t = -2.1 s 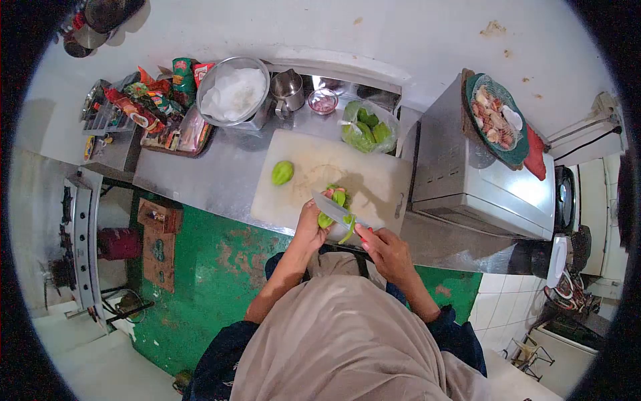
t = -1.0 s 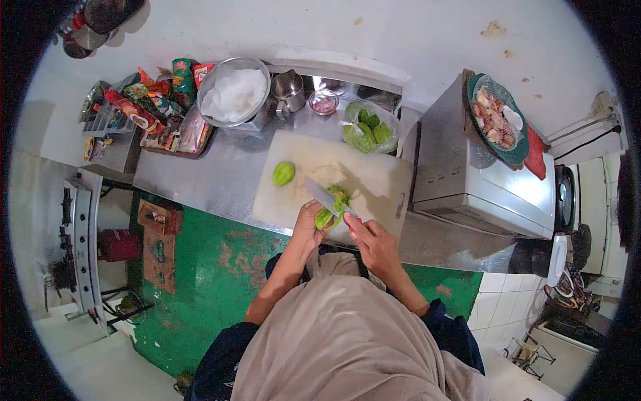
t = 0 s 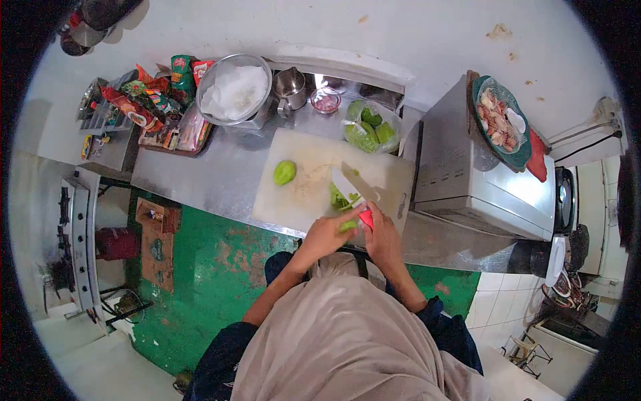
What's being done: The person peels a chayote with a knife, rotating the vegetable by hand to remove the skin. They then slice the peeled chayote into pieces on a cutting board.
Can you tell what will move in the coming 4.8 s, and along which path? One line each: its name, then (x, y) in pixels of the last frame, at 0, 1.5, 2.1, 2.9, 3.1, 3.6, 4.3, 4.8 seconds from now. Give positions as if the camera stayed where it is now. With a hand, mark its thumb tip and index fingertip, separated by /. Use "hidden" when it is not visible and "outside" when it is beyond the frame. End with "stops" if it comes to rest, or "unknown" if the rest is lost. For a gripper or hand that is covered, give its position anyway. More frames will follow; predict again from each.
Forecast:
green chayote: (348, 225) (331, 207) (323, 201) (328, 206) (330, 206) (337, 213) (330, 205) (328, 205)
kitchen knife with red handle: (355, 198) (367, 215) (344, 237) (339, 232) (339, 231) (340, 222) (344, 235) (344, 233)
left hand: (355, 234)/(361, 206) (315, 189)/(332, 167) (305, 178)/(324, 164) (311, 185)/(328, 175) (313, 185)/(334, 174) (327, 189)/(354, 181) (317, 183)/(338, 170) (313, 185)/(330, 176)
right hand: (364, 227)/(372, 202) (376, 251)/(382, 227) (364, 265)/(358, 246) (358, 262)/(352, 241) (356, 258)/(351, 237) (356, 251)/(351, 229) (365, 263)/(359, 242) (361, 263)/(356, 241)

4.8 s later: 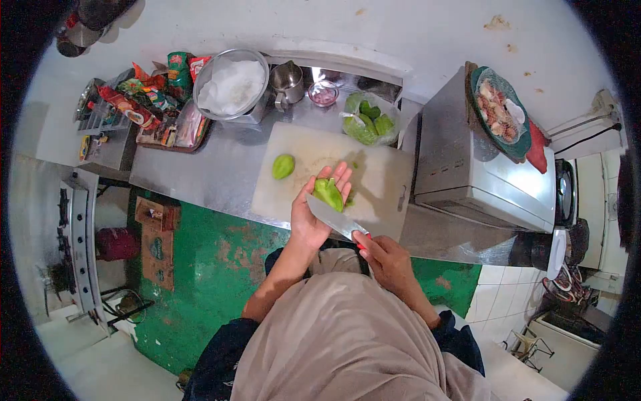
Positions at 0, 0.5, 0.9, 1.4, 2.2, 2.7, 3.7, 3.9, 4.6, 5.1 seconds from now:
green chayote: (327, 196) (327, 200) (329, 204) (326, 205) (328, 202) (330, 202) (334, 212) (334, 203) (332, 195) (332, 197)
kitchen knife with red handle: (344, 225) (338, 217) (338, 211) (345, 217) (340, 226) (339, 226) (352, 208) (345, 228) stops
left hand: (311, 177)/(328, 167) (312, 181)/(332, 169) (318, 183)/(337, 170) (312, 183)/(328, 178) (315, 184)/(328, 185) (320, 185)/(328, 188) (328, 191)/(339, 189) (324, 189)/(335, 183) (316, 184)/(330, 169) (319, 184)/(330, 172)
right hand: (362, 255)/(356, 232) (356, 250)/(352, 227) (354, 245)/(352, 222) (365, 250)/(360, 230) (360, 255)/(353, 234) (359, 256)/(353, 236) (370, 241)/(366, 221) (367, 254)/(360, 235) stops

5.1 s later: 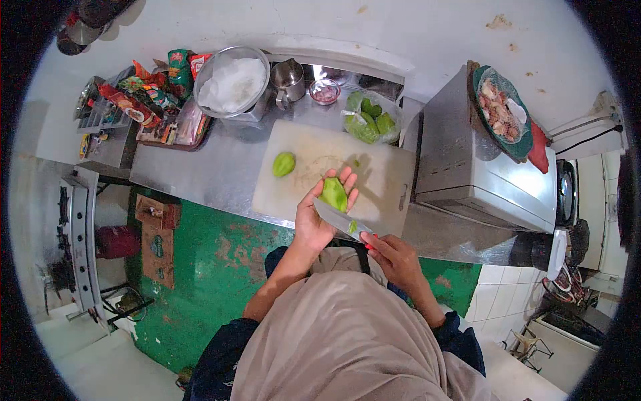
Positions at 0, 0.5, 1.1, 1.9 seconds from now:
left hand: (320, 182)/(332, 170) (319, 183)/(331, 169) (323, 185)/(340, 172) (331, 188)/(351, 181)

